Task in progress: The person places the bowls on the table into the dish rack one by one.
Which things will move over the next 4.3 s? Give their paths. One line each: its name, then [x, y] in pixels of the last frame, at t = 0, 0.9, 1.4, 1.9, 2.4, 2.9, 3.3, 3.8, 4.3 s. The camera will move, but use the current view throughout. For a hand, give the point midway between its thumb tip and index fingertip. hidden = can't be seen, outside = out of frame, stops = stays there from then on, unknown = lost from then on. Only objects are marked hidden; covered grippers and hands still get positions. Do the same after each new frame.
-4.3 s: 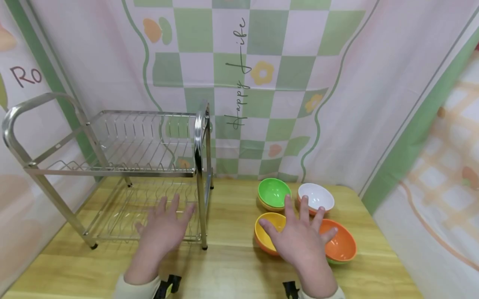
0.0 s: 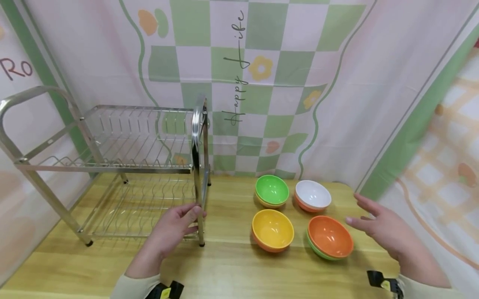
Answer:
right hand: [359, 205] [355, 233] [350, 236] [350, 232] [346, 230] [346, 232] [348, 233] [355, 228] [358, 226]

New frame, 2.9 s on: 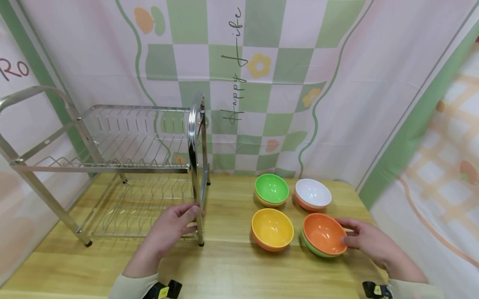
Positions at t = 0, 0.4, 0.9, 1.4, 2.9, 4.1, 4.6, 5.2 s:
orange bowl: [325, 233] [325, 234] [329, 229] [332, 227] [314, 221] [289, 222] [275, 226] [263, 231]
left hand: [211, 206] [211, 206] [210, 206] [210, 206] [210, 206] [217, 225] [243, 227] [252, 226]
right hand: [346, 231] [349, 232] [355, 227] [359, 225] [341, 217] [316, 215] [300, 217] [289, 222]

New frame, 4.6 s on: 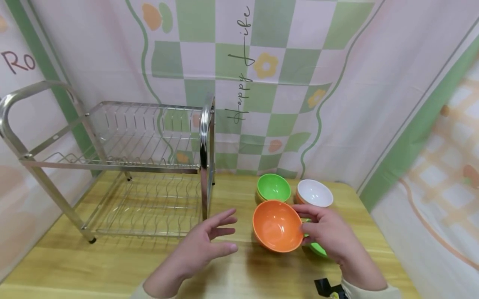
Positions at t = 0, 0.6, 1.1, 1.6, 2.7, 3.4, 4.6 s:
orange bowl: [278, 226] [266, 231] [264, 233] [260, 233] [253, 233] [242, 231] [159, 206]
left hand: [247, 227] [256, 226] [256, 226] [253, 226] [248, 226] [235, 222] [153, 203]
right hand: [303, 218] [292, 222] [289, 224] [286, 224] [279, 225] [279, 209] [229, 209]

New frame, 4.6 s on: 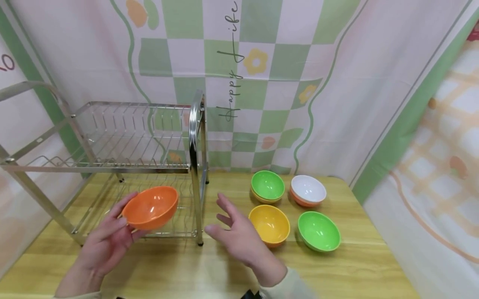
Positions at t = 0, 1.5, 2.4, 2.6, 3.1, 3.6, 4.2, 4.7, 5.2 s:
orange bowl: [150, 208] [154, 207] [157, 190] [162, 187] [174, 182] [181, 183] stops
left hand: [144, 205] [147, 203] [153, 183] [160, 179] [182, 177] [195, 180] stops
right hand: [222, 207] [207, 204] stops

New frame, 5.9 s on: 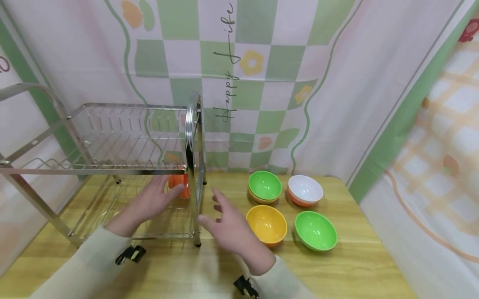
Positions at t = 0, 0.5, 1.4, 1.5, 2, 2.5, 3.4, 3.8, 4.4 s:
left hand: [191, 174] [188, 191] [206, 205] [206, 206] stops
right hand: [216, 198] [250, 185] [335, 176] [340, 177] [352, 197] [345, 219] [337, 224] [340, 227] [340, 228]

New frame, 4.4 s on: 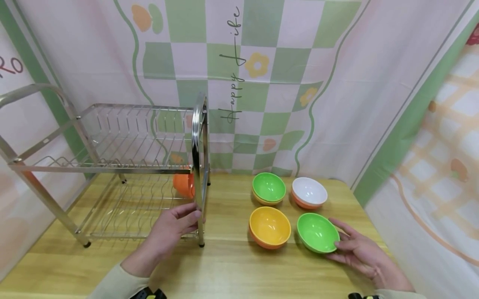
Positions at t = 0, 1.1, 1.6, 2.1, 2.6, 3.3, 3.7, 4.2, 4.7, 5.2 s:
green bowl: [318, 233] [317, 228] [307, 229] [296, 231] [288, 232] [262, 237] [257, 238] [256, 239] [253, 241] [249, 241]
left hand: [211, 209] [211, 209] [211, 209] [212, 212] [229, 238] [250, 228] [249, 230] [248, 231] [246, 233] [242, 233]
right hand: [344, 231] [344, 228] [334, 226] [321, 226] [313, 226] [288, 230] [284, 230] [282, 230] [279, 232] [275, 233]

